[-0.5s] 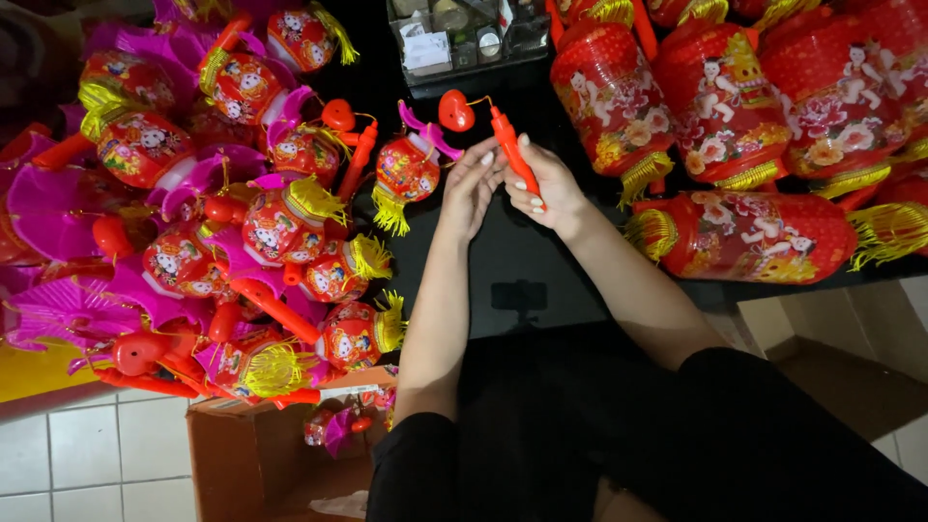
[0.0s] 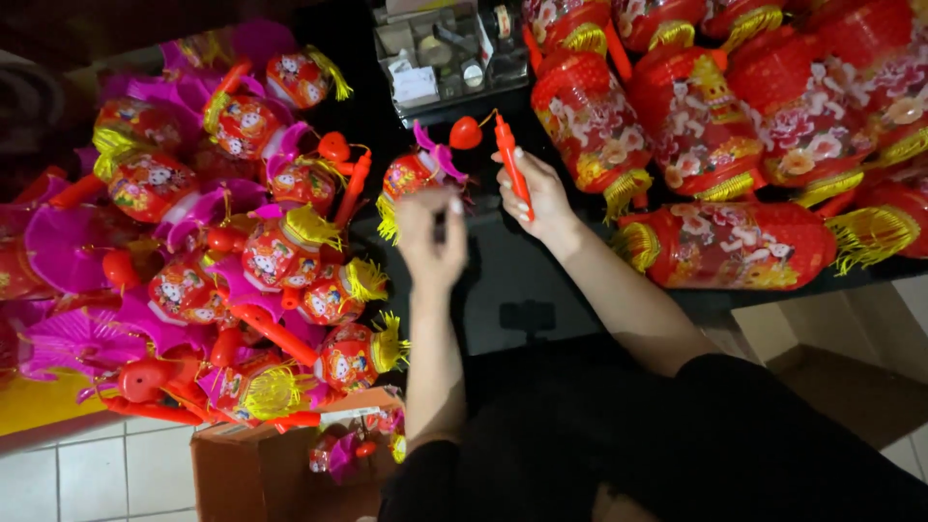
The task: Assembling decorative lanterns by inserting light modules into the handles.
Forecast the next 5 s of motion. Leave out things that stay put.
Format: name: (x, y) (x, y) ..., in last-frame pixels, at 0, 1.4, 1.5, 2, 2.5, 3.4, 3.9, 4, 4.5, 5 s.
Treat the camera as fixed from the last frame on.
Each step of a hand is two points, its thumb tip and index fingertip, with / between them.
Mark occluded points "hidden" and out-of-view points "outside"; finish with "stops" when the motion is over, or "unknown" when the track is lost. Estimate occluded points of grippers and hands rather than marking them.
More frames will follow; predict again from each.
small red lantern with pink top and red handle: (410, 178) (455, 191) (454, 189) (462, 192) (453, 187) (445, 196) (456, 187) (465, 198) (455, 191) (461, 183)
left hand: (460, 203)/(457, 191) (440, 196)/(452, 177) (435, 194)/(450, 177) (445, 198)/(459, 178) (478, 215)/(447, 172) (436, 223)/(403, 189) (481, 210)/(453, 174) (461, 199)/(455, 177) (416, 174)/(454, 168) (460, 200)/(445, 172)
right hand: (516, 152)/(495, 159) (504, 160)/(487, 167) (502, 163)/(485, 167) (508, 156)/(496, 172) (489, 179)/(489, 156) (474, 237)/(476, 204) (503, 165)/(507, 140) (509, 156)/(506, 139) (509, 150)/(493, 155) (506, 162)/(499, 147)

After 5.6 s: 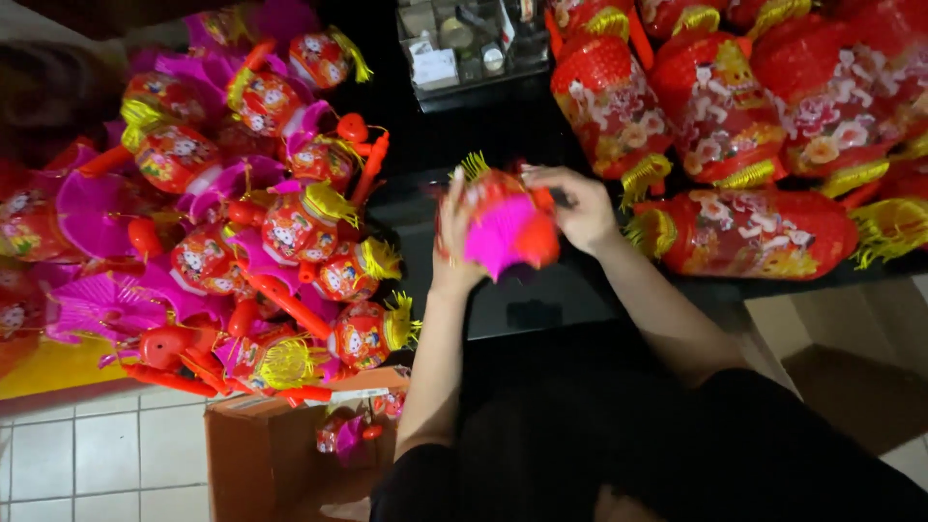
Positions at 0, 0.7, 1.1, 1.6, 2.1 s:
small red lantern with pink top and red handle: (494, 207) (479, 235) (478, 219) (493, 214) (467, 195)
left hand: (518, 241)/(479, 186) (514, 265)/(477, 220) (468, 239)/(460, 233) (505, 244)/(485, 219) (480, 238)/(479, 236)
right hand: (528, 205)/(527, 180) (544, 214)/(556, 180) (540, 179)/(527, 165) (510, 218)/(512, 177) (522, 202)/(515, 177)

